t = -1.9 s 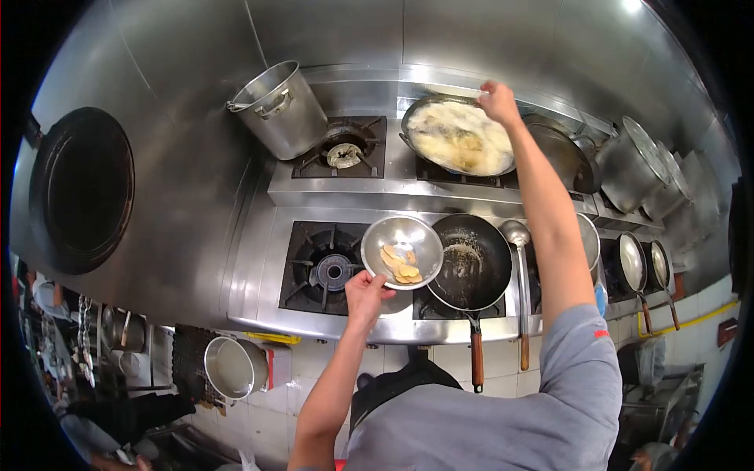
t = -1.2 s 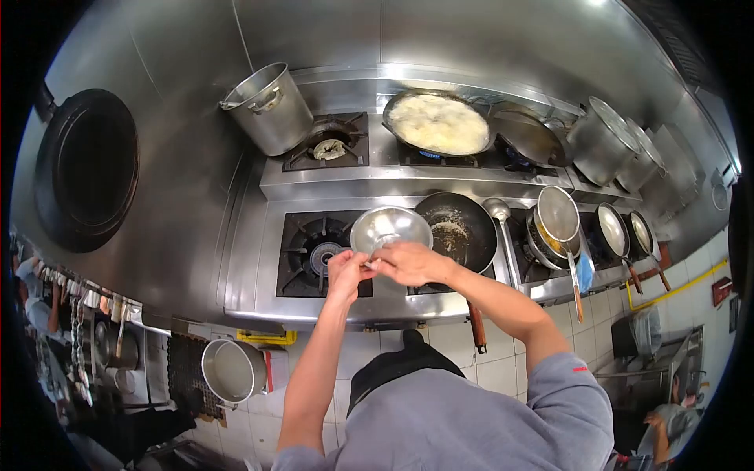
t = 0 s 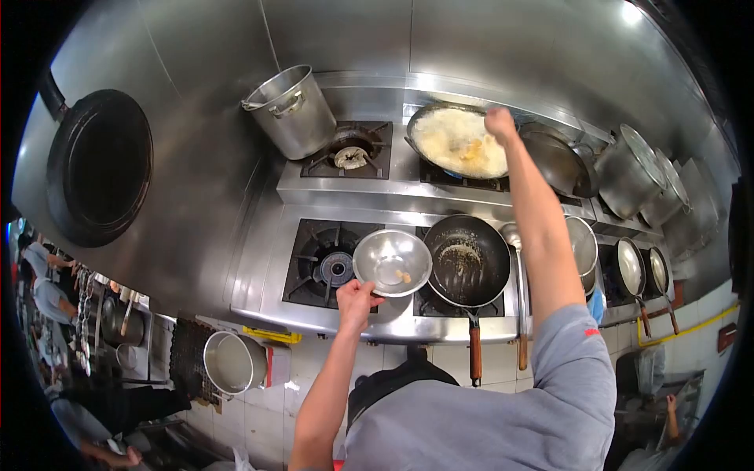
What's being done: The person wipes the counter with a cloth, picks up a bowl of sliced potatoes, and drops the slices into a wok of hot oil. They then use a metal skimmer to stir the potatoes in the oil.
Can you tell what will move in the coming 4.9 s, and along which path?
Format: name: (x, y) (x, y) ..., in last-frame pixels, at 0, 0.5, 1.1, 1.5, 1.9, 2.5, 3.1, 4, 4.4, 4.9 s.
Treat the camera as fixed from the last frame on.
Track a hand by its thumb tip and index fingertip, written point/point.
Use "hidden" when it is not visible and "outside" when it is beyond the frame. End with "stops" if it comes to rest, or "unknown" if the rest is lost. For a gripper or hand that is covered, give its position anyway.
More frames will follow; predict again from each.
small steel bowl: (392, 263) (374, 269) (364, 320) (381, 364) (374, 408) outside outside hidden hidden hidden
left hand: (372, 280)/(370, 288) (353, 287)/(353, 294) (342, 338)/(339, 347) (374, 390)/(377, 393) (380, 437)/(383, 438) outside outside unknown
right hand: (484, 114)/(485, 114) (381, 289)/(378, 275) (381, 357)/(379, 351) (443, 278)/(439, 280) (470, 188)/(464, 177) (388, 468)/(385, 464) outside outside unknown

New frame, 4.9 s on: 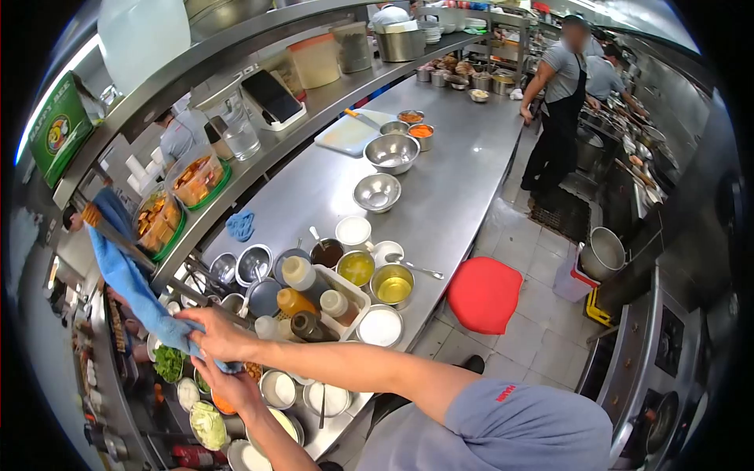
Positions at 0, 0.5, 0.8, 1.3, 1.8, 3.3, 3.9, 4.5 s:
long blue towel: (147, 304) (162, 298) (188, 297) stops
left hand: (201, 352)/(191, 342) (220, 337)/(223, 328) (327, 340)/(339, 337) (615, 354)/(612, 351) (612, 389)/(611, 386) (561, 359)/(557, 359) (535, 372)/(531, 367) (528, 378)/(526, 373)
right hand: (192, 332)/(177, 312) (221, 311)/(220, 309) (480, 318)/(470, 314) (578, 412)/(576, 413) (570, 437)/(568, 437) (505, 449)/(499, 450) (514, 465)/(512, 463) (496, 468)/(492, 467)

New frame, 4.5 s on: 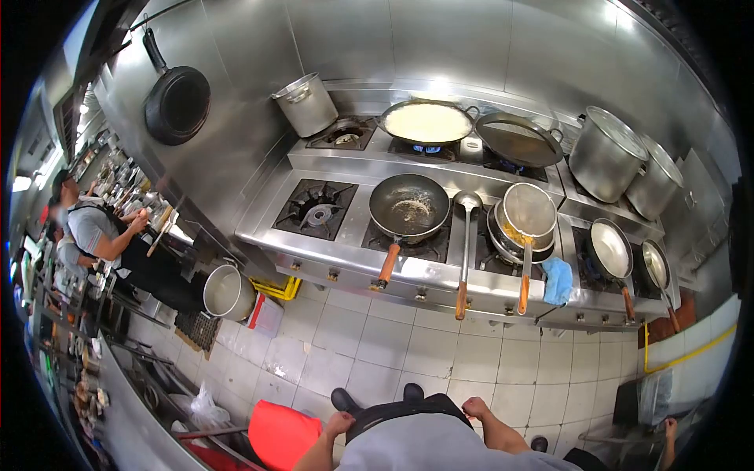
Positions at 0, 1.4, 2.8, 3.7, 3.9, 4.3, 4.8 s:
left hand: (354, 418)/(350, 417) (355, 416)/(350, 416) (344, 425)/(341, 426) outside outside (300, 466)/(303, 468) (306, 441)/(307, 441)
right hand: (463, 405)/(463, 407) (466, 404)/(466, 405) (454, 398)/(454, 400) (346, 383)/(345, 384) (330, 394)/(330, 393) (356, 391)/(357, 390) (416, 391)/(417, 391)

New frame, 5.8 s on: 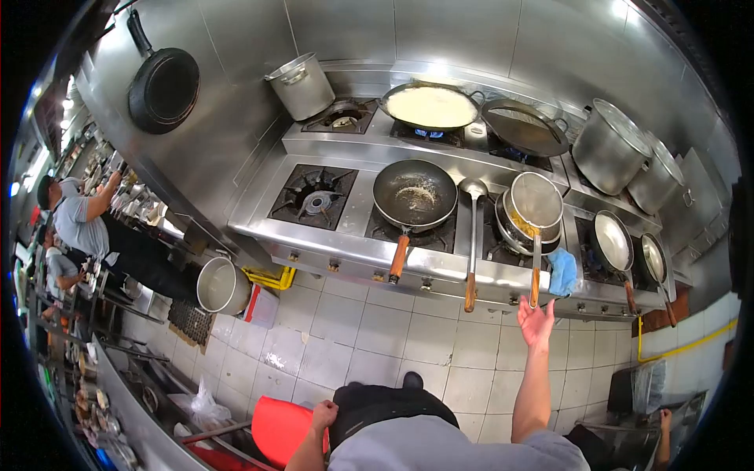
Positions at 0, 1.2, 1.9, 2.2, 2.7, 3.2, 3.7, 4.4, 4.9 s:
mesh skimmer with wooden handle: (537, 200) (491, 103) (467, 86) (447, 88) (431, 95) (466, 82) (477, 94) (459, 105) (446, 98)
left hand: (336, 403)/(333, 404) (309, 402)/(309, 403) (328, 384)/(331, 385) (330, 384)/(333, 385) (333, 384)/(337, 386) (325, 381)/(328, 382) stops
right hand: (552, 296)/(530, 293) (482, 181)/(484, 178) (481, 128)/(484, 124) (476, 118)/(476, 112) (474, 100)/(471, 96) (490, 111)/(491, 107) (485, 124)/(485, 127) (461, 127)/(461, 129) (456, 128)/(457, 130)

